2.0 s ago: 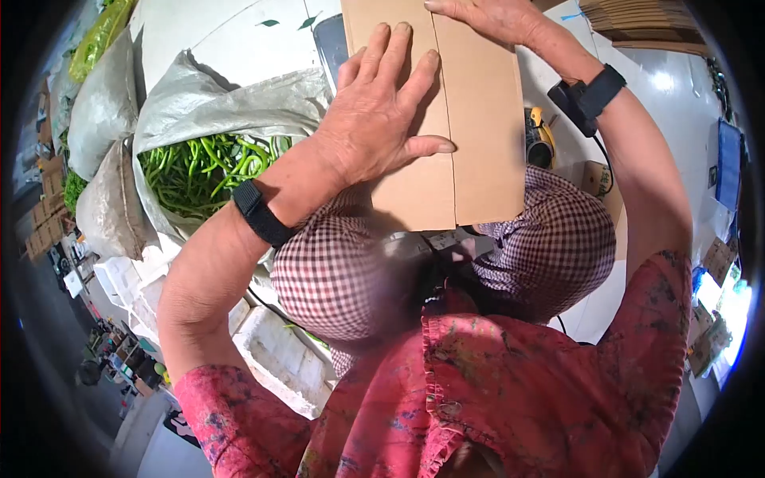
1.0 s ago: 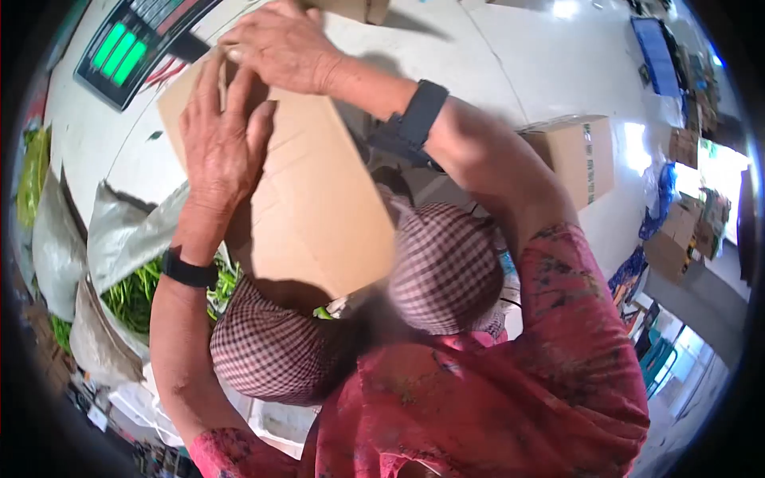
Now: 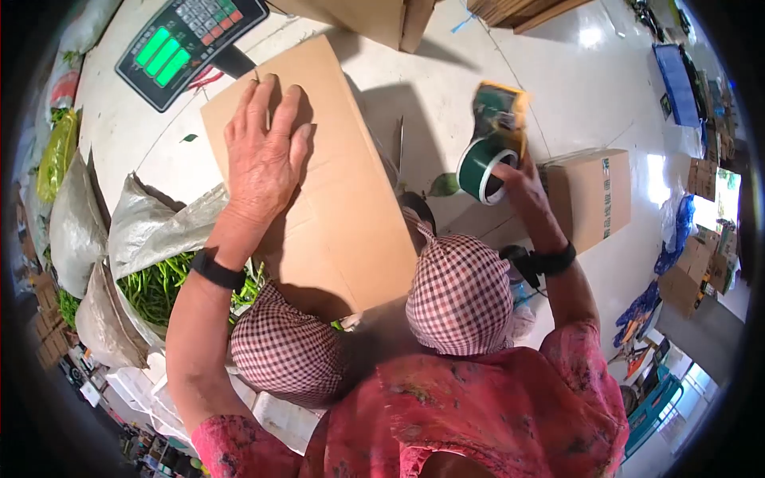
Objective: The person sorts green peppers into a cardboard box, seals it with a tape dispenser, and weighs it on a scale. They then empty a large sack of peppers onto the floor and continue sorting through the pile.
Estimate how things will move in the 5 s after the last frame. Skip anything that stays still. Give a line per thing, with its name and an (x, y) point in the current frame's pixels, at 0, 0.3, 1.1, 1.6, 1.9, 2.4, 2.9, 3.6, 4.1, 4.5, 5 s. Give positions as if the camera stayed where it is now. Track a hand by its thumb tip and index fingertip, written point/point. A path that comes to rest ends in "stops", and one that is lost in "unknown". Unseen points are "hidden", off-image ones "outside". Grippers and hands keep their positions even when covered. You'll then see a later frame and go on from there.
filled cardboard box: (317, 185) (314, 179) (321, 185) (321, 185) (321, 185) (327, 164) (291, 185) (319, 218) (316, 186) (317, 183) (328, 175)
yellow tape dispenser: (494, 143) (455, 101) (236, 207) (237, 222) (250, 212) (244, 215) (255, 208) (266, 206) (411, 134) (421, 139) (377, 148)
left hand: (299, 130)/(296, 87) (300, 143)/(286, 101) (180, 201)/(199, 209) (183, 237)/(194, 248) (226, 215)/(236, 224) (272, 192)/(264, 186) (260, 103)/(226, 74) (274, 87)/(243, 85) (275, 92)/(246, 73) (206, 159)/(228, 145) (277, 170)/(300, 169)
right hand: (494, 162)/(495, 131) (457, 143)/(450, 67) (291, 233)/(236, 161) (294, 231)/(234, 187) (306, 225)/(251, 179) (289, 215)/(244, 180) (302, 214)/(255, 173) (308, 212)/(267, 167) (447, 148)/(419, 105) (432, 161)/(423, 125) (418, 178)/(405, 126)

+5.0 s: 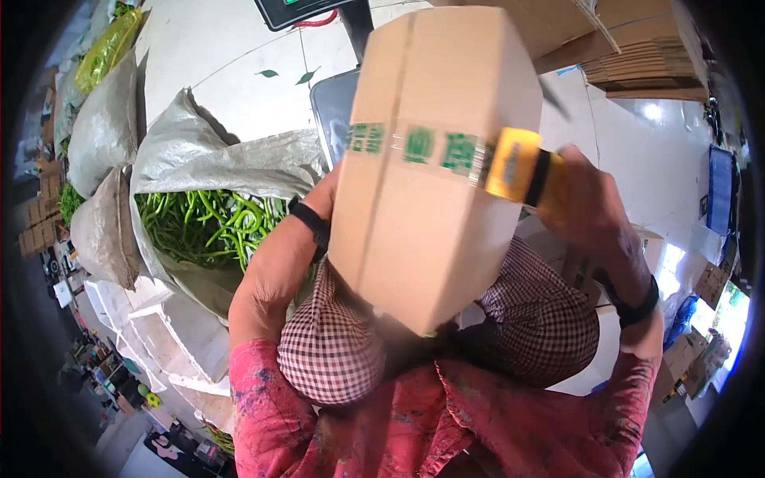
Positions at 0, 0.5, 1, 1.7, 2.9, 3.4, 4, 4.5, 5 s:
filled cardboard box: (430, 167) (374, 160) (381, 153) (424, 170) (338, 153) (336, 155) (411, 167) (441, 175) (405, 182)
yellow tape dispenser: (526, 171) (328, 132) (521, 180) (535, 191) (498, 185) (442, 164) (586, 144) (538, 99) (540, 105)
left hand: (382, 142)/(398, 149) (304, 96)/(311, 97) (303, 93)/(306, 96) (336, 108)/(362, 115) (272, 76)/(281, 96) (271, 76)/(276, 99) (459, 148)/(435, 65) (308, 175)/(314, 181) (280, 185)/(297, 178)
right hand: (541, 210)/(557, 163) (365, 156)/(364, 107) (526, 208)/(538, 166) (534, 211)/(546, 174) (501, 204)/(514, 170) (469, 186)/(471, 159) (591, 147)/(583, 148) (536, 92)/(530, 91) (549, 99)/(530, 87)

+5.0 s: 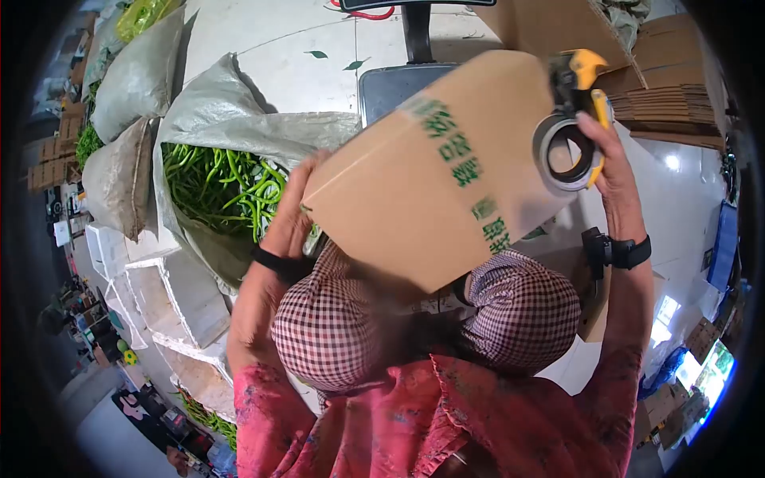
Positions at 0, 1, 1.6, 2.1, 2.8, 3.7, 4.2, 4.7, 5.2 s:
filled cardboard box: (436, 177) (465, 175) (473, 169) (454, 168) (450, 178) (450, 178) (436, 183) stops
yellow tape dispenser: (574, 122) (589, 233) (581, 232) (561, 217) (414, 174) (422, 165) (417, 169) (438, 172) (415, 174)
left hand: (321, 154)/(338, 152) (409, 95)/(384, 91) (443, 114)/(406, 102) (302, 142)/(314, 127) (334, 154)/(357, 166) (257, 131)/(263, 144) (358, 150)/(356, 156) (362, 126)/(369, 125) (376, 114)/(352, 80)
right hand: (583, 117)/(567, 106) (596, 238)/(587, 210) (578, 237)/(571, 210) (558, 243)/(568, 201) (419, 228)/(427, 159) (417, 212)/(431, 150) (408, 203)/(422, 152) (430, 204)/(431, 149) (433, 209)/(434, 159)

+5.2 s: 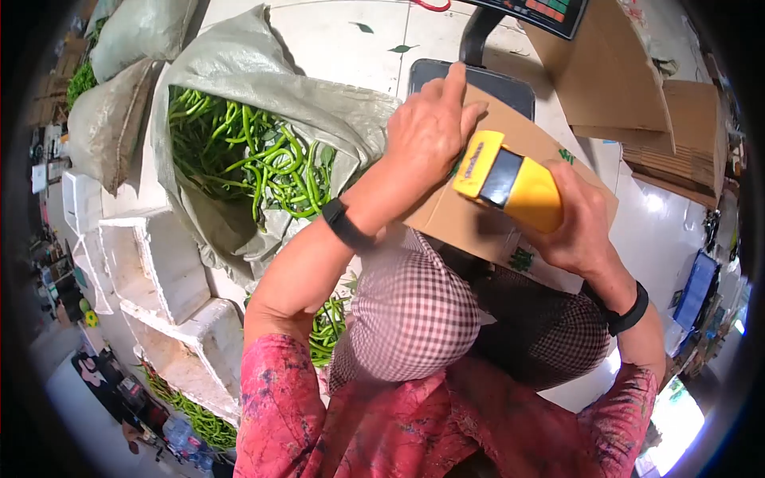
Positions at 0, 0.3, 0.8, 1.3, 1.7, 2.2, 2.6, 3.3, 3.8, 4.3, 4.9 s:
filled cardboard box: (508, 191) (524, 198) (562, 215) (552, 207) (543, 207) (530, 204) (511, 201) (567, 227) (644, 323) (634, 362) (655, 363)
yellow tape dispenser: (508, 182) (542, 214) (613, 260) (581, 249) (566, 251) (584, 252) (553, 240) (570, 238) stops
left hand: (480, 111)/(457, 69) (468, 109)/(444, 72) (466, 99)/(445, 68) (459, 83)/(436, 59) (452, 83)/(428, 66) (441, 79)/(416, 63) (425, 68)/(418, 68) (447, 140)/(448, 136) (639, 178)/(621, 181) (636, 341)/(649, 305) (627, 330)/(628, 318)
right hand: (520, 218)/(538, 174) (569, 247)/(586, 210) (618, 278)/(633, 257) (575, 266)/(598, 242) (568, 265)/(585, 246) (562, 254)/(566, 246) (555, 251)/(563, 241) (579, 223)/(555, 207) (622, 365)/(612, 343) (616, 407)/(608, 394) (632, 334)/(652, 331)

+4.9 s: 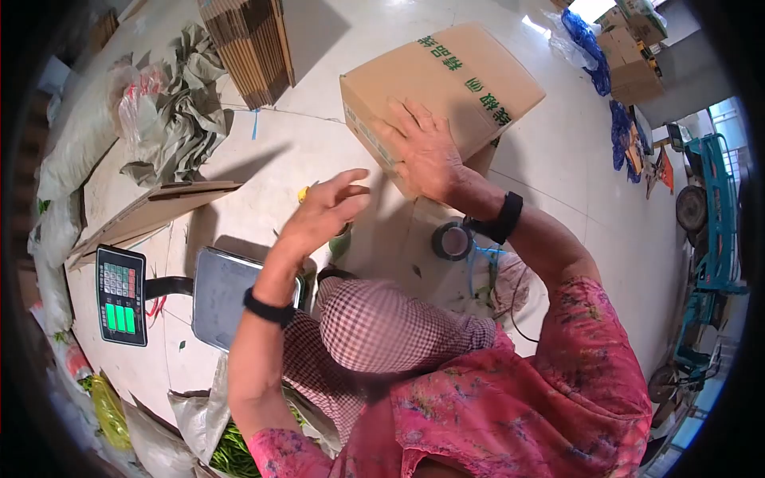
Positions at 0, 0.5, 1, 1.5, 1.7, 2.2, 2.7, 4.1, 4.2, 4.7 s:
filled cardboard box: (442, 105) (459, 116) (470, 117) (471, 70) stops
empty folding cardboard box: (149, 213) (149, 213) (149, 213) (149, 213) (149, 213) (149, 213) (143, 220) (157, 362) (183, 368) (232, 371)
left hand: (365, 203)/(367, 179) (332, 293)/(335, 257) (304, 350)/(303, 312) (297, 352)/(301, 316) (289, 359)/(289, 324) (289, 374)/(286, 342) (257, 402)/(254, 378) outside outside/(165, 472) (144, 433)/(139, 420)
right hand: (396, 161)/(392, 119) (466, 163)/(443, 126) (483, 162)/(461, 130) (455, 208)/(449, 196) (439, 191)/(439, 191) (441, 140)/(445, 143) (164, 191)/(152, 184) (259, 415)/(225, 386) (249, 407)/(219, 388) (246, 422)/(232, 393)

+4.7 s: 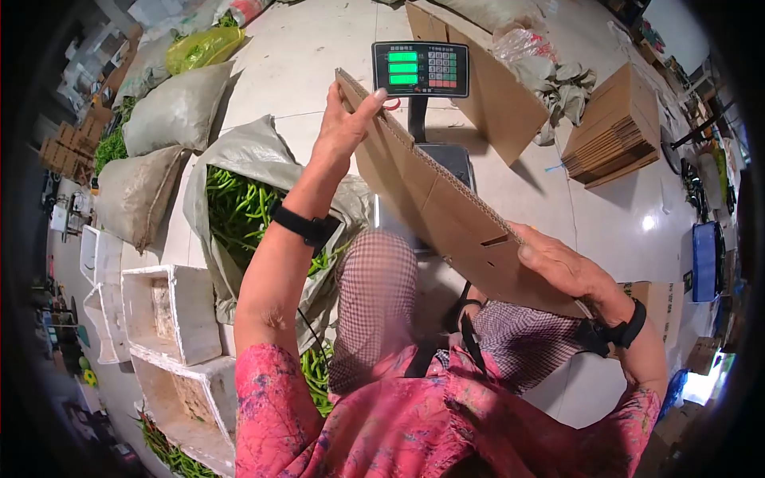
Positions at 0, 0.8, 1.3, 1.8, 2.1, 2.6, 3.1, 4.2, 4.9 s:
yellow tape dispenser: (518, 255) (518, 255) (518, 255) (518, 255) (518, 255) (518, 255) (518, 255) (518, 255) (566, 218)
empty folding cardboard box: (442, 209) (447, 188) (458, 200) (456, 189) (448, 190) (456, 191) (442, 193) (430, 209) (439, 216)
left hand: (387, 94)/(347, 84) (332, 97)/(324, 60) (388, 183)/(374, 166) (401, 161)/(399, 158) (373, 127)/(381, 135) (378, 139)/(356, 120) (350, 128)/(353, 116) (389, 123)/(385, 115) (392, 126)/(387, 115)
right hand: (518, 250)/(503, 228) (534, 190)/(543, 198) (488, 120)/(500, 124) (562, 191)/(558, 190) (438, 194)/(422, 161) (473, 156)/(460, 134) (460, 216)/(474, 165) (565, 184)/(562, 179) (565, 220)/(572, 210)

